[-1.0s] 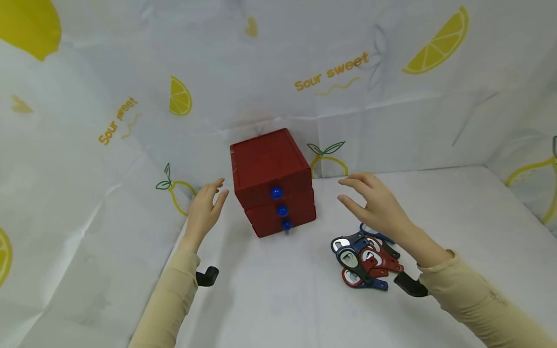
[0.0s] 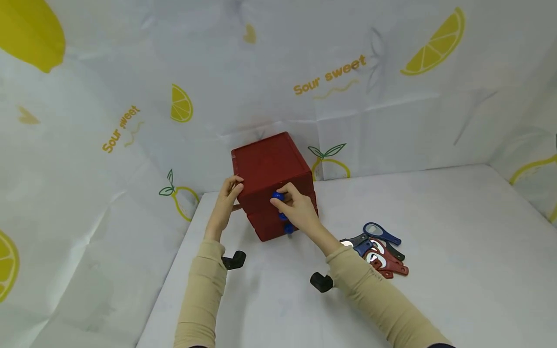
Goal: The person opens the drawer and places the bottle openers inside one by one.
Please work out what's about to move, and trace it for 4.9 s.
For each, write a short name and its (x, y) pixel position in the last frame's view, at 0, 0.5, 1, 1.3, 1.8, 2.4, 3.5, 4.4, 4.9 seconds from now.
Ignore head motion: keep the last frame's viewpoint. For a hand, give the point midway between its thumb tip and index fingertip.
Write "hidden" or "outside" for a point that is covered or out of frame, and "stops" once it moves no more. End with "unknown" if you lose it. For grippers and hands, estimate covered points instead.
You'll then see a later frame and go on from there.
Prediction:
red drawer with blue knob: (275, 193) (275, 194) (277, 197) (279, 203) (282, 213) stops
right hand: (280, 198) (283, 196) (283, 203) (287, 214) (293, 233) (297, 246) (337, 243) (398, 262) (404, 269)

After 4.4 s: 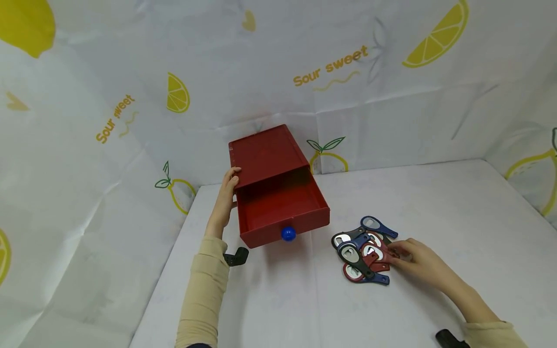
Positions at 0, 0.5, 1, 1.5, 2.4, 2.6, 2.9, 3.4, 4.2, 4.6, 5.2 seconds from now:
red bottle opener: (379, 255) (383, 255) (390, 250) (392, 245) (386, 227) (388, 218) (382, 204) (347, 182) (297, 190) (294, 202) (284, 208)
right hand: (395, 256) (401, 263) (410, 257) (414, 247) (418, 232) (419, 224) (414, 210) (379, 185) (315, 181) (306, 187) (301, 189)

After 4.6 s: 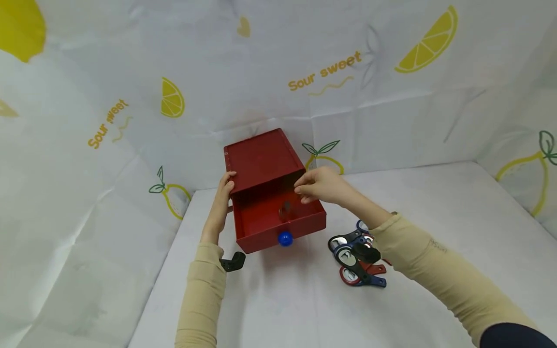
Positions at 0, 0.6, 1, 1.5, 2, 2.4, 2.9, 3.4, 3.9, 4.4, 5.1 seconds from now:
red bottle opener: (291, 206) (279, 211) stops
blue bottle opener: (364, 227) (364, 227) (364, 227) (364, 227) (364, 227) (364, 227) (364, 227) (363, 226) (371, 223) (362, 210) (331, 189)
right hand: (303, 190) (297, 193) (296, 191) (311, 183) (353, 192) (385, 206) (390, 228) (392, 236) (398, 231) (391, 218) (362, 196)

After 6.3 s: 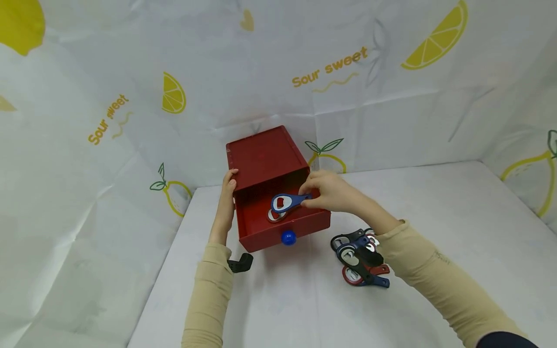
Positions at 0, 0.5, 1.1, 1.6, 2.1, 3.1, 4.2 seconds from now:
dark green bottle opener: (353, 263) (353, 263) (353, 263) (353, 263) (353, 263) (353, 261) (361, 249)
right hand: (309, 202) (310, 204) (303, 196) (317, 180) (349, 204) (364, 265) (376, 252)

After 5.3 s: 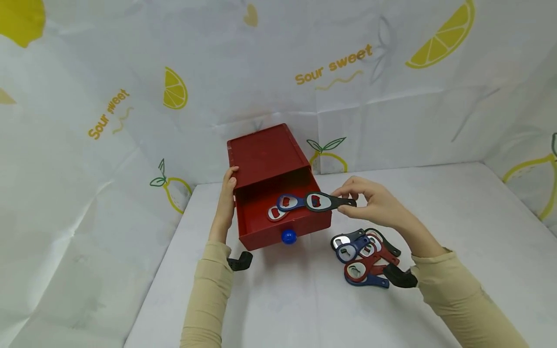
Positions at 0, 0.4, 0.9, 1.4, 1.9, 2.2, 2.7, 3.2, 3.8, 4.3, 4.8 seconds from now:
dark green bottle opener: (328, 202) (304, 200) (297, 203) (292, 219) stops
right hand: (345, 206) (320, 202) (311, 205) (305, 200) (313, 187) (330, 187) (357, 209) (367, 230) (370, 244) (371, 247) (376, 242)

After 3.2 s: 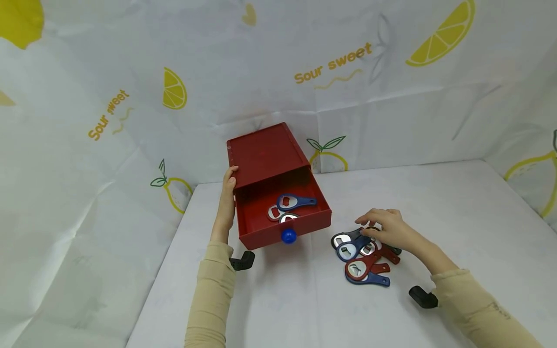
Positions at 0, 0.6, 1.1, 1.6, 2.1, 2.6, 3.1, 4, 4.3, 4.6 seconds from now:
blue bottle opener: (352, 249) (353, 249) (353, 247) (355, 241) (361, 218) (352, 200) (331, 197) (302, 194) (296, 199) (296, 200)
right hand: (367, 229) (370, 243) (371, 246) (376, 241) (385, 223) (375, 207) (355, 200) (326, 195) (317, 200) (316, 199)

